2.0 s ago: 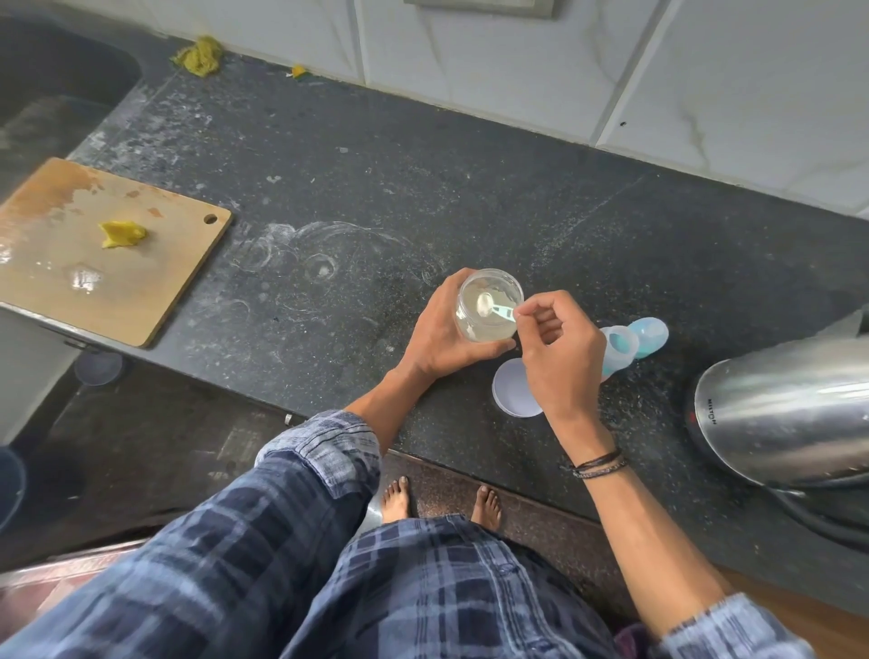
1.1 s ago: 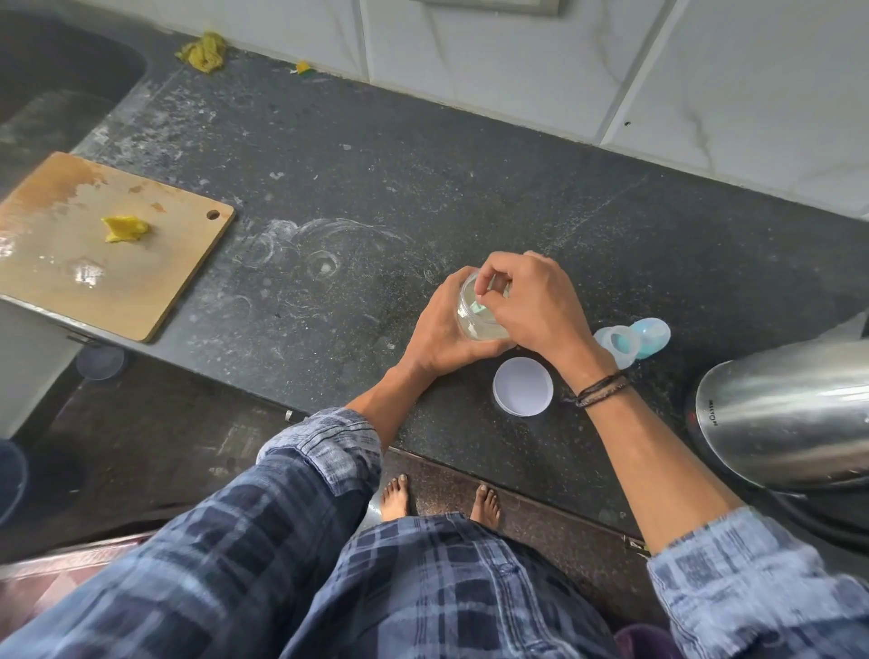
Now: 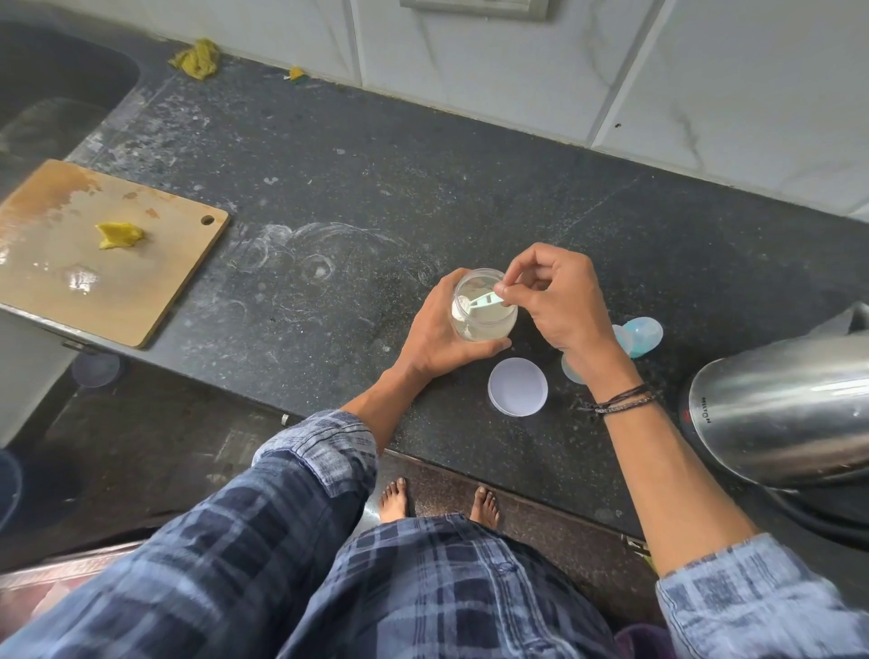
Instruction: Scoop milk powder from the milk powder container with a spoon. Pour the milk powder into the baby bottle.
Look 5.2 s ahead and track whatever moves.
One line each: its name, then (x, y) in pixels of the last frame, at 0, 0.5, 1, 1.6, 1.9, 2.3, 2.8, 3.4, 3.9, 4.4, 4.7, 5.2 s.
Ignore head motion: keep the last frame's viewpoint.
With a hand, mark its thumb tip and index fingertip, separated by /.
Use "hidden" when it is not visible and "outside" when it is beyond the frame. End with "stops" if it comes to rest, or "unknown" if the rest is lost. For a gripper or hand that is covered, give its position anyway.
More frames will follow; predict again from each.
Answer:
mint green measuring spoon: (482, 302) (489, 309) (473, 311) (481, 307) (489, 315) (497, 314) (499, 306) (510, 298) (590, 299) (660, 331) (655, 347) (647, 352)
small clear baby bottle: (618, 341) (618, 341) (618, 341) (618, 341) (618, 341) (618, 341) (618, 341) (618, 341) (618, 341) (618, 341) (611, 358) (612, 356)
left hand: (513, 337)/(486, 269) (512, 336)/(488, 270) (511, 335)/(484, 272) (512, 336)/(486, 269) (513, 336)/(488, 269) (512, 337)/(483, 266) (513, 337)/(488, 268) (512, 343)/(478, 270) (510, 369)/(496, 341) (608, 382)/(581, 318) (618, 384)/(586, 310) (609, 377)/(598, 328)
right hand: (497, 291)/(508, 287) (506, 293)/(501, 292) (481, 295)/(481, 291) (493, 289)/(497, 283) (503, 301)/(508, 299) (521, 306)/(527, 307) (530, 306)/(540, 308) (540, 313)/(550, 308) (616, 325)/(618, 313) (688, 358)/(694, 345) (684, 370)/(696, 359) (676, 369)/(678, 354)

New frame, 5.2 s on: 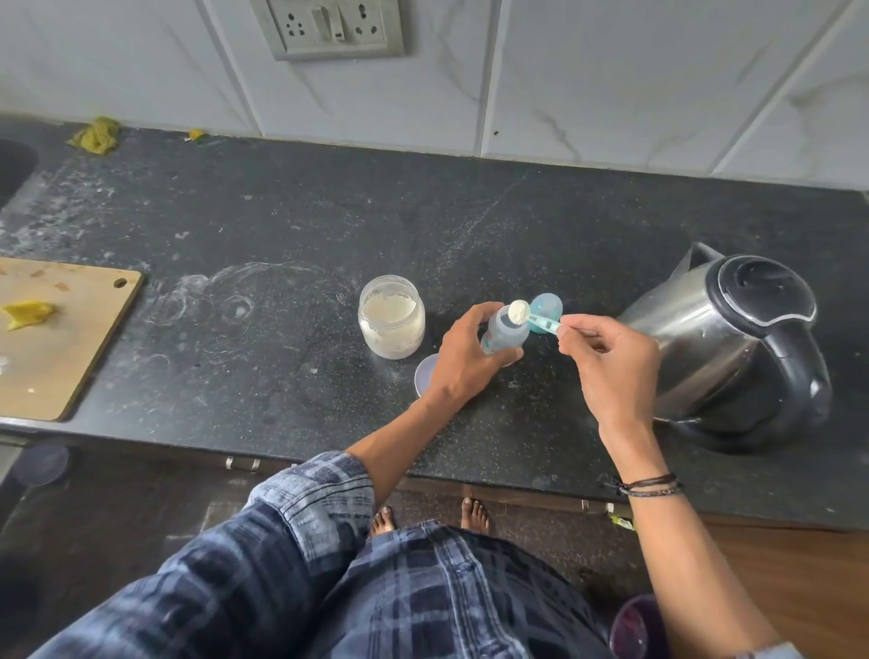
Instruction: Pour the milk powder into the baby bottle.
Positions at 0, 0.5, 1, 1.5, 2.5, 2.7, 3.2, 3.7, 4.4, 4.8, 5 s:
mint green measuring spoon: (536, 321) (526, 323) (521, 324) (520, 326) (519, 328) (519, 327) (535, 323) (535, 311) (414, 302) (397, 305) (402, 301)
left hand: (518, 353)/(501, 310) (519, 354)/(505, 313) (521, 352)/(503, 313) (521, 352)/(501, 314) (519, 355)/(499, 317) (519, 354)/(499, 316) (522, 353)/(501, 317) (527, 356)/(496, 305) (460, 387)/(455, 359) (452, 407)/(439, 379) (447, 408)/(433, 377)
right hand: (564, 331)/(561, 317) (557, 336)/(551, 326) (552, 347)/(542, 334) (549, 346)/(540, 339) (548, 350)/(538, 343) (548, 351)/(541, 342) (559, 344)/(561, 336) (560, 333)/(569, 319) (442, 302)/(439, 293) (408, 288)/(403, 290) (408, 283)/(401, 277)

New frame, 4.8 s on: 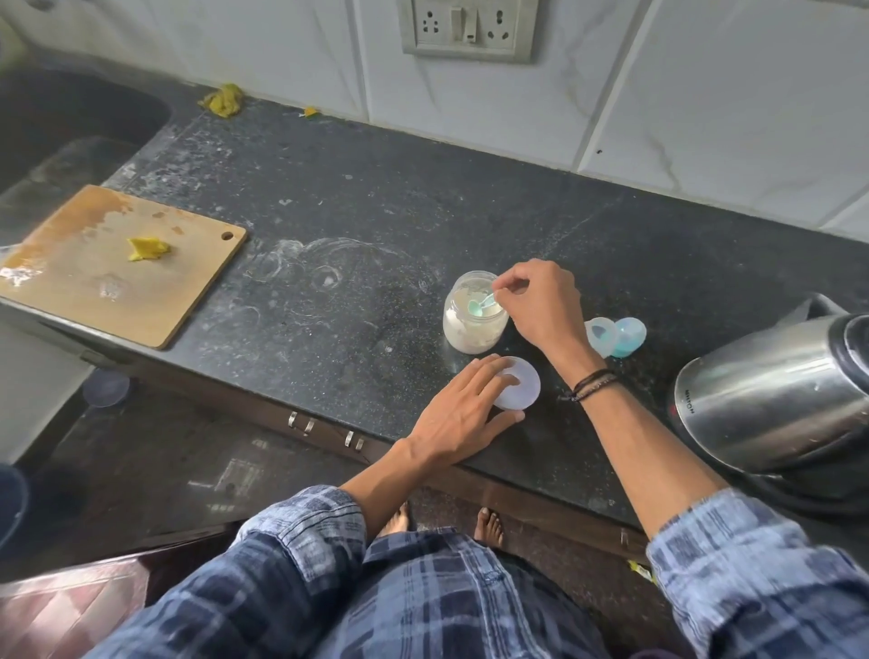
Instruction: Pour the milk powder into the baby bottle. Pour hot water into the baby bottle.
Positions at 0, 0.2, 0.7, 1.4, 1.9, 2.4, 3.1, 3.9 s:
steel electric kettle: (781, 394) (781, 394) (781, 394) (781, 394) (781, 394) (781, 394) (805, 391) (747, 401)
left hand: (520, 411)/(510, 381) (515, 411)/(504, 378) (512, 407)/(501, 378) (585, 386)/(576, 342) (616, 362)/(573, 308) (618, 362)/(595, 319) (622, 367)/(608, 327) (621, 368)/(610, 327)
right hand: (502, 287)/(496, 288) (502, 282)/(496, 275) (513, 276)/(513, 271) (709, 335)/(709, 330) outside outside outside outside

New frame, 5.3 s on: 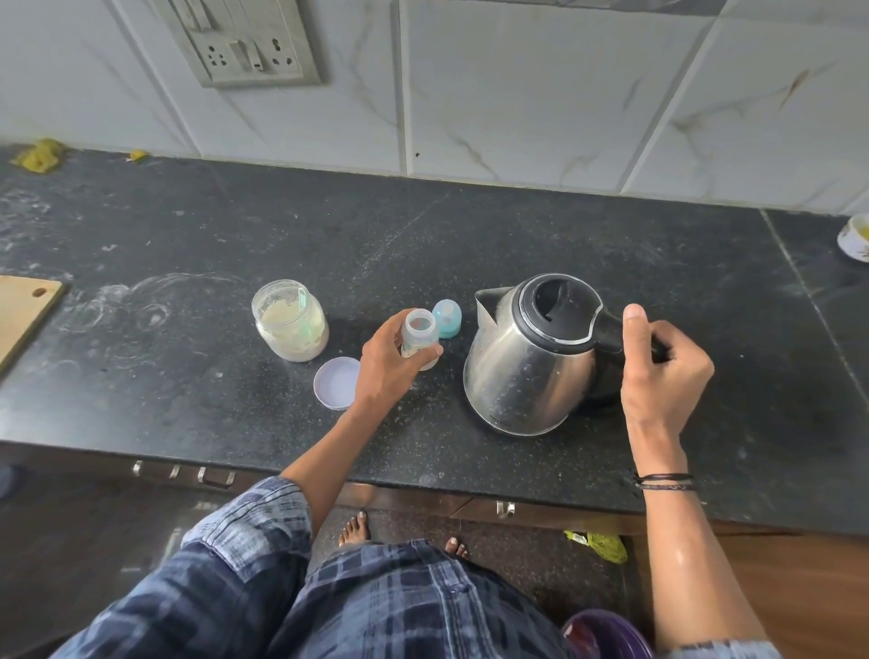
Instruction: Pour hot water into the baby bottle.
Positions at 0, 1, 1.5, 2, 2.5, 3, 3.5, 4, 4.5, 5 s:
small clear baby bottle: (420, 337) (424, 323) (407, 321) (408, 320) (404, 319) (398, 319) stops
steel electric kettle: (535, 353) (522, 337) (507, 328) (500, 323) (496, 323) (490, 322) stops
left hand: (438, 347)/(424, 314) (441, 344)/(426, 304) (431, 339)/(412, 301) (431, 336)/(412, 300) (428, 334)/(410, 299) (422, 333)/(403, 300) stops
right hand: (637, 303)/(639, 361) (603, 262)/(617, 320) (562, 238)/(584, 288) (547, 230)/(569, 277) (531, 229)/(553, 271) (517, 223)/(543, 266) (510, 221)/(536, 265) stops

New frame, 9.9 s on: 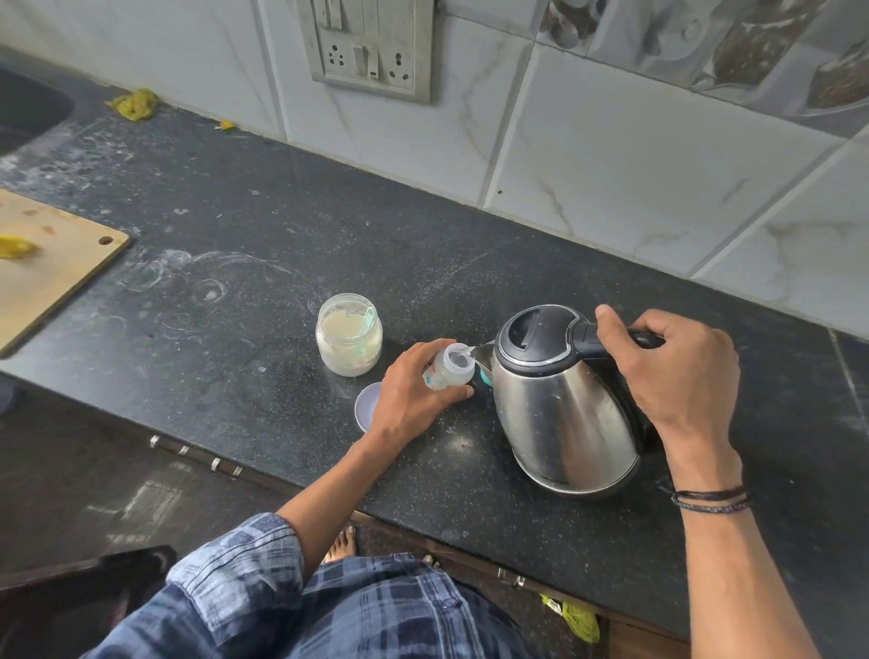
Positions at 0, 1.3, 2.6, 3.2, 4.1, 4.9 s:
small clear baby bottle: (449, 367) (447, 368) (452, 370) (453, 371) (462, 371) (453, 387)
steel electric kettle: (561, 399) (558, 400) (560, 402) (561, 402) (573, 405) (614, 426)
left hand: (473, 389)/(457, 345) (469, 391)/(451, 345) (474, 392)/(457, 347) (476, 393)/(461, 347) (487, 394)/(470, 349) (472, 409)/(457, 364)
right hand: (606, 306)/(626, 357) (601, 305)/(617, 353) (605, 307)/(618, 355) (606, 307)/(623, 356) (636, 321)/(653, 377) (742, 418)/(713, 447)

